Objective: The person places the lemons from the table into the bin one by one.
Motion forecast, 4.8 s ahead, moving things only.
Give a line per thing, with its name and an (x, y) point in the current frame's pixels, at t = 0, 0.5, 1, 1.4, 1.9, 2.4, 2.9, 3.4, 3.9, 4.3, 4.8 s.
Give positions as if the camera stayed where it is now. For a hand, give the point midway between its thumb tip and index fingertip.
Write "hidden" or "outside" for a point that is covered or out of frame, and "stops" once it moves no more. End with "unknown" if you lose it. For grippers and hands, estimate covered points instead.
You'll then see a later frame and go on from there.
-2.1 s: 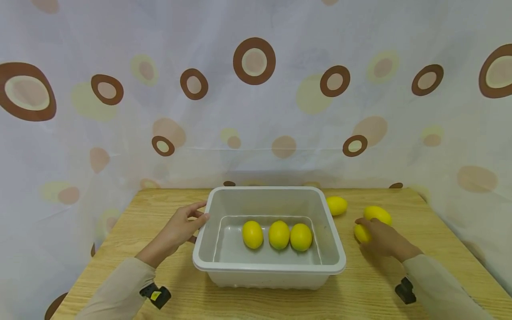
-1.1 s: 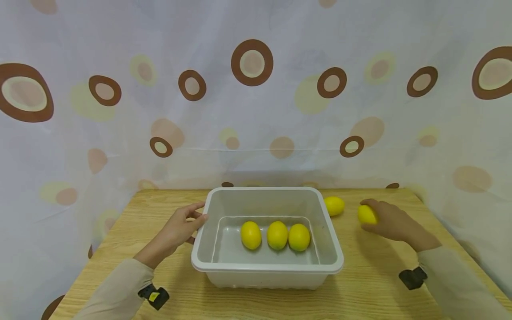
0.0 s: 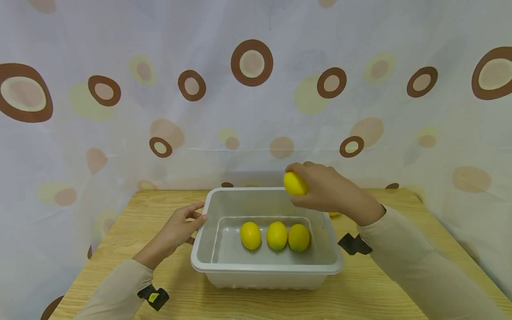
yellow lemon: (296, 184) (253, 199) (234, 213) (227, 216) (226, 220) (228, 223) (231, 233) stops
right hand: (296, 185) (256, 200) (238, 214) (229, 217) (229, 222) (231, 223) (237, 223) (236, 223) (233, 223) (228, 217) (248, 190)

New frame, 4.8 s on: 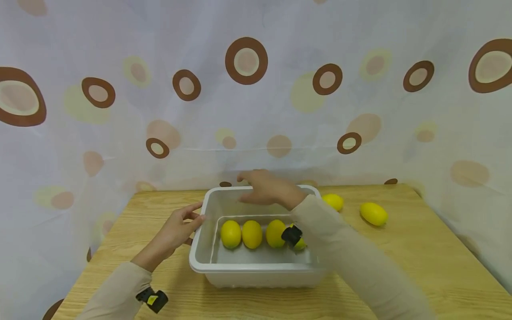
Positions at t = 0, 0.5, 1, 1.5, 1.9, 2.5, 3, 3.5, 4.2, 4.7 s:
yellow lemon: (374, 213) (374, 213) (374, 213) (374, 213) (370, 211) (369, 212) (370, 212) (372, 203) (372, 172) (336, 162)
right hand: (245, 190) (300, 173) (346, 172) (356, 189) (363, 204) (366, 209) (367, 208) (367, 200) (363, 171) (328, 162)

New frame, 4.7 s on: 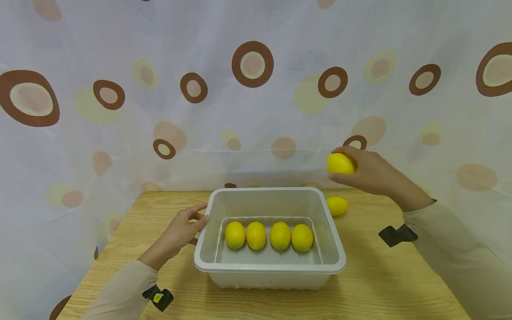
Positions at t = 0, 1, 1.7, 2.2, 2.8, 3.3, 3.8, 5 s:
yellow lemon: (341, 164) (271, 203) (269, 224) (266, 229) (274, 254) stops
right hand: (333, 165) (271, 206) (272, 226) (270, 227) (269, 227) (266, 219) (295, 176) (332, 193)

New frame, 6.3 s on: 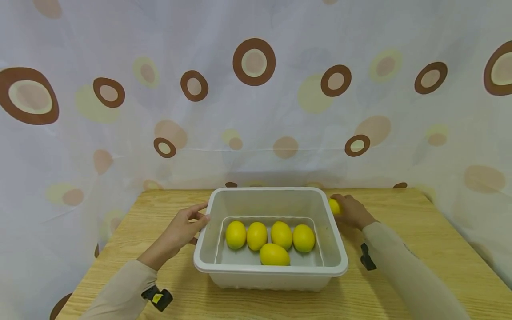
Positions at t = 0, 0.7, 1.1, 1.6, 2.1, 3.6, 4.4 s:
yellow lemon: (337, 207) (350, 198) (354, 178) (315, 166) (269, 196) (268, 220) (268, 221)
right hand: (333, 206) (347, 196) (348, 176) (309, 167) (270, 198) (268, 211) (296, 179)

